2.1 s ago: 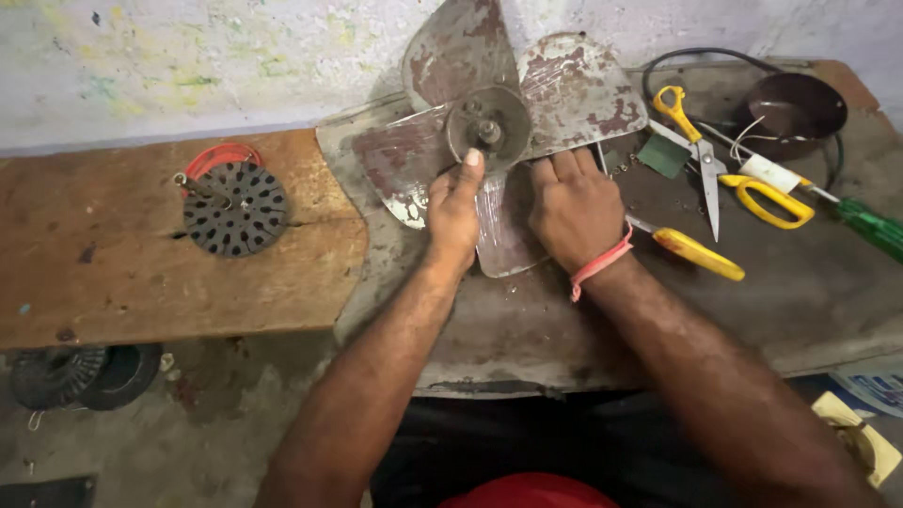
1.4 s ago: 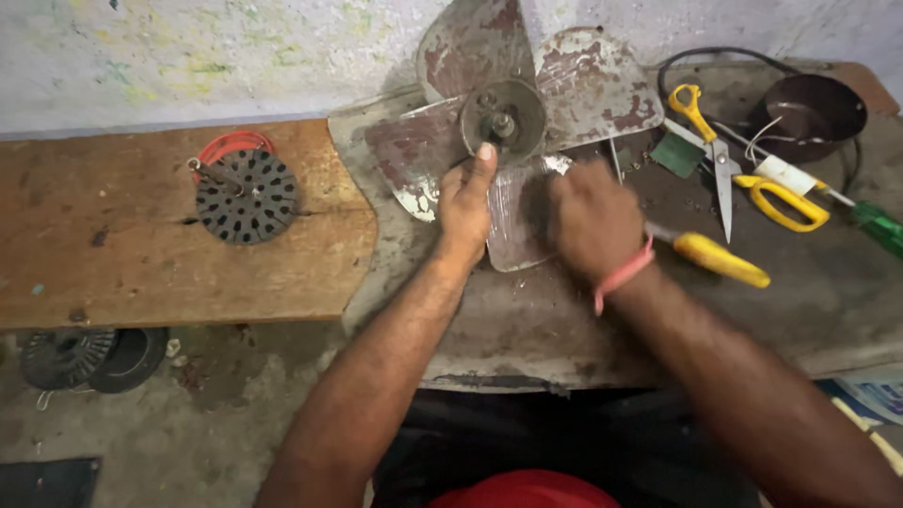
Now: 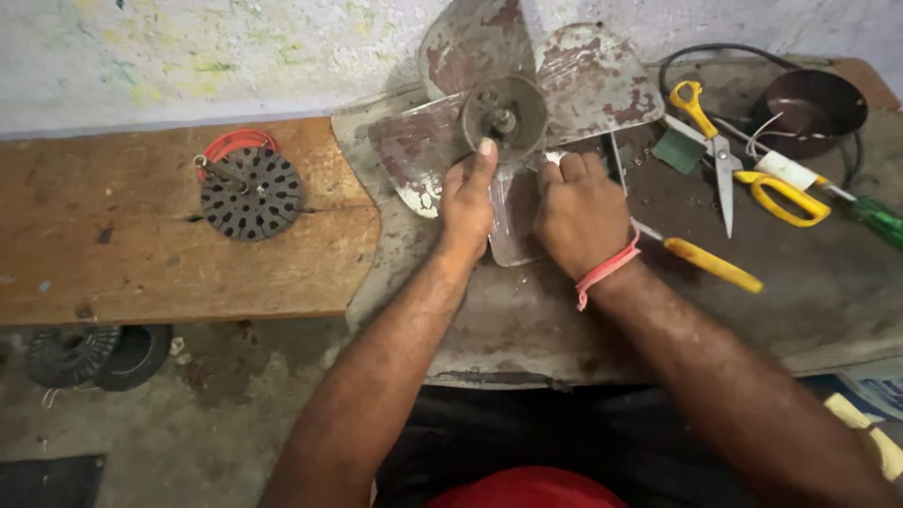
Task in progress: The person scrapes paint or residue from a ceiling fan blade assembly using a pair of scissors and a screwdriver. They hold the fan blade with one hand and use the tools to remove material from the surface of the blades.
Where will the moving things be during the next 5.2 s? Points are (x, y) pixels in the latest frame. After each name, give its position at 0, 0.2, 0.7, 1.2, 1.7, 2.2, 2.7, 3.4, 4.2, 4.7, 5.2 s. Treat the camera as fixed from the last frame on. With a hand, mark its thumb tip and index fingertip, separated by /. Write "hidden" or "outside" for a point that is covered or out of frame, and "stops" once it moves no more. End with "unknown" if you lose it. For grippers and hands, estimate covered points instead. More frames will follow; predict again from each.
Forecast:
large yellow-handled scissors: (645, 230) (644, 244) (635, 248) (629, 244) (620, 253) (599, 250) (611, 244) (594, 261) (633, 247) (611, 261) (632, 250)
right hand: (547, 212)/(551, 200) (549, 197)/(548, 190) (541, 204)/(541, 188) (549, 207)/(549, 190) (533, 181)/(537, 176) (532, 185)/(534, 180) (536, 187)/(536, 184) (533, 193)/(535, 187) (559, 195)/(566, 193) (536, 197)/(544, 189) (550, 191)/(546, 185)

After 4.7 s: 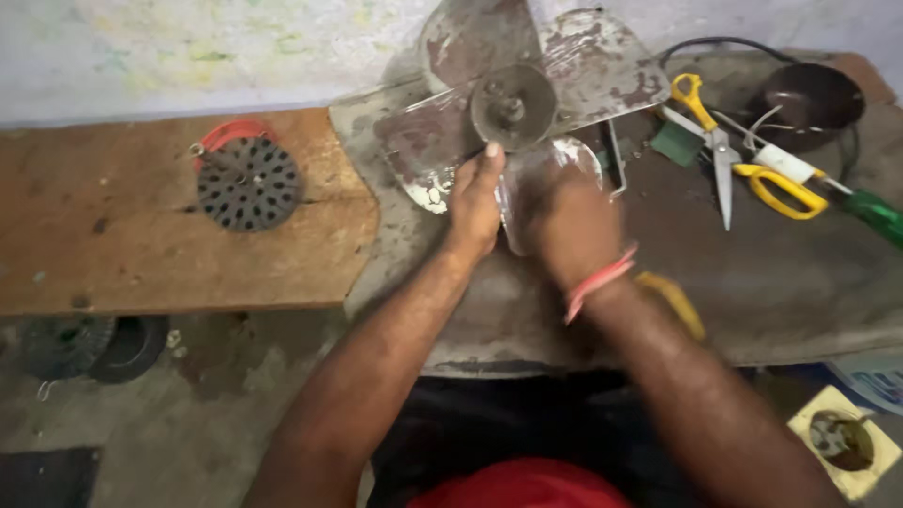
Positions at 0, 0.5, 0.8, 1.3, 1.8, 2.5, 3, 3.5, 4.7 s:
large yellow-handled scissors: (614, 254) (635, 243) (633, 223) (599, 245) (602, 245) (605, 237) (623, 260) (619, 225) (639, 219)
right hand: (539, 191)/(547, 183) (553, 184)/(550, 178) (535, 202)/(533, 193) (518, 211)/(509, 184) (514, 210)/(509, 186) (518, 212)/(513, 201) (525, 222)/(511, 197) (533, 213)/(522, 185) (536, 200)/(537, 193)

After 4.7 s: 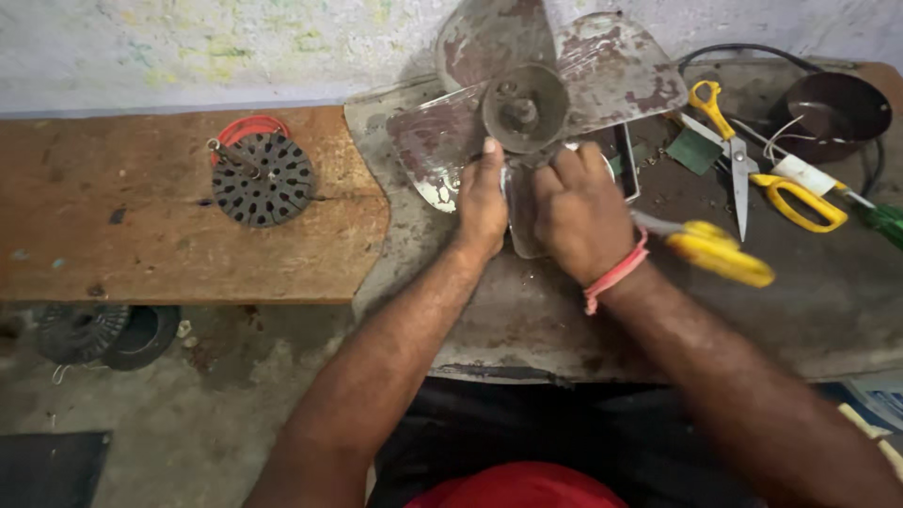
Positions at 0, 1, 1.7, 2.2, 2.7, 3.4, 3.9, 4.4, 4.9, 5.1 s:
large yellow-handled scissors: (650, 223) (654, 199) (618, 233) (403, 208) (424, 213) (413, 228) (458, 227) (444, 260) (391, 233) (445, 263)
left hand: (488, 146)/(519, 160) (488, 148)/(514, 170) (553, 216)/(563, 185) (467, 179)/(467, 163) (484, 171)/(481, 168) (473, 191)/(469, 186) (493, 190)/(485, 177) (479, 207)/(475, 197) (431, 178)/(420, 166) (480, 212)/(474, 198)
right hand: (545, 201)/(547, 194) (531, 203)/(533, 189) (651, 119)/(661, 46) (616, 137)/(628, 139) (571, 172)/(589, 154) (569, 174)/(588, 153) (568, 173)/(588, 155) (565, 178)/(584, 163) (565, 175)/(583, 161) (564, 176)/(586, 167)

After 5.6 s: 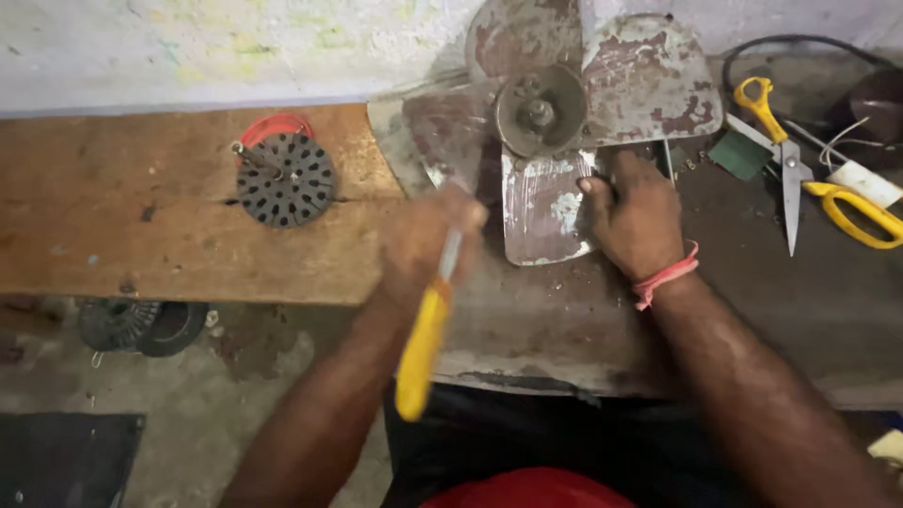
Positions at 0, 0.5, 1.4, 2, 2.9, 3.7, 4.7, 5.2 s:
four-blade metal fan assembly with peeling paint: (540, 111) (520, 115) (520, 115) (531, 99) (521, 88) (534, 94) (531, 111) (543, 107)
large yellow-handled scissors: (446, 268) (534, 331) (647, 294) (710, 250) (672, 213) (673, 213) (647, 250) (670, 231)
left hand: (473, 222)/(471, 204) (575, 299)/(572, 267) (562, 279)/(583, 258) (530, 144)/(543, 143) (501, 144)/(536, 133) (512, 142)/(540, 155) (526, 152)/(550, 150) (529, 155)/(555, 149)
right hand: (579, 177)/(605, 165) (594, 196)/(576, 217) (681, 187)/(645, 185) (605, 198)/(606, 180) (573, 158)/(579, 159) (557, 155)/(558, 144) (562, 164)/(572, 163) (569, 175)/(577, 167)

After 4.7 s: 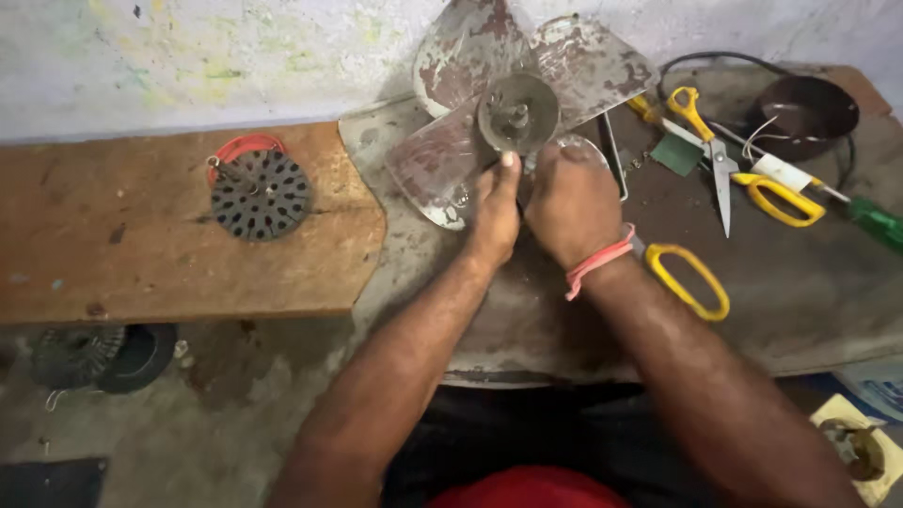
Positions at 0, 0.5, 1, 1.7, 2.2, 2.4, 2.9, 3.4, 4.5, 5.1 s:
four-blade metal fan assembly with peeling paint: (518, 114) (529, 111) (527, 103) (534, 106) (534, 110) (526, 105) (515, 104) (496, 97) (509, 102) (514, 102)
large yellow-handled scissors: (629, 237) (649, 218) (640, 218) (653, 210) (647, 229) (638, 222) (661, 219) (705, 191) (657, 222) (651, 221)
left hand: (515, 150)/(536, 151) (518, 154)/(541, 149) (517, 149)/(541, 156) (520, 150)/(544, 151) (520, 149)/(533, 169) (517, 147)/(529, 170) (500, 148)/(519, 146) (492, 142)/(522, 130) (513, 158)/(525, 145) (507, 148)/(517, 140)
right hand: (550, 161)/(559, 159) (556, 170)/(563, 163) (551, 165)/(563, 159) (554, 169)/(564, 161) (554, 167)/(565, 161) (556, 161)/(563, 157) (568, 173)/(557, 156) (609, 162)/(593, 134) (563, 181)/(565, 168) (549, 187)/(550, 162)

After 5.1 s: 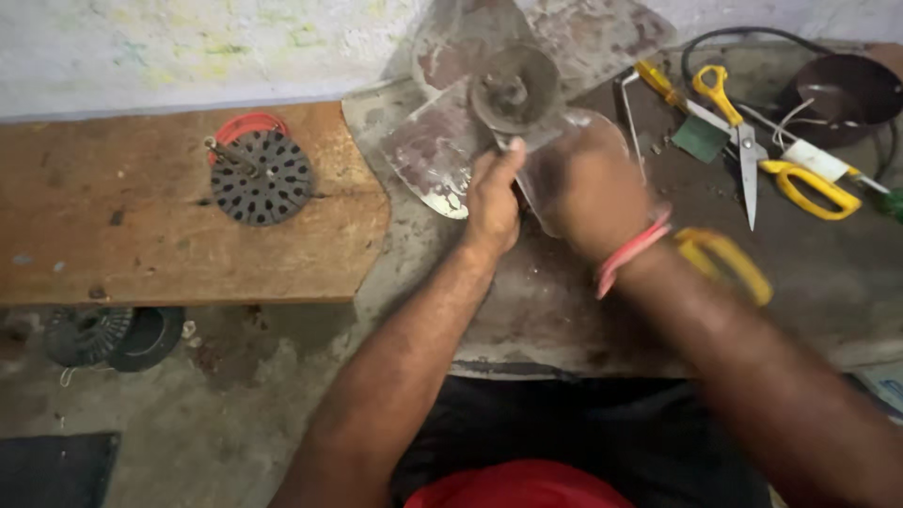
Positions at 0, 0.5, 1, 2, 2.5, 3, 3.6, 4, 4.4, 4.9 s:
four-blade metal fan assembly with peeling paint: (515, 90) (497, 83) (513, 92) (504, 81) (480, 85) (488, 90) (499, 88) (478, 95) (483, 99) (476, 93)
large yellow-handled scissors: (657, 219) (656, 223) (681, 230) (640, 242) (760, 196) (734, 146) (750, 150) (722, 153) (693, 217) (670, 192)
left hand: (508, 139)/(519, 130) (500, 142)/(515, 130) (511, 145)/(527, 134) (508, 141)/(522, 137) (501, 147)/(513, 131) (518, 150)/(510, 129) (460, 158)/(475, 125) (378, 147)/(387, 106) (451, 110)/(425, 108) (461, 110)/(446, 126)
right hand: (550, 181)/(552, 155) (557, 170)/(559, 152) (570, 190)/(576, 170) (539, 207)/(538, 190) (807, 75)/(824, 62) (743, 99)/(755, 97) (721, 124)/(744, 119) (701, 139)/(736, 127) (641, 234)/(599, 183) (587, 217)/(574, 185)

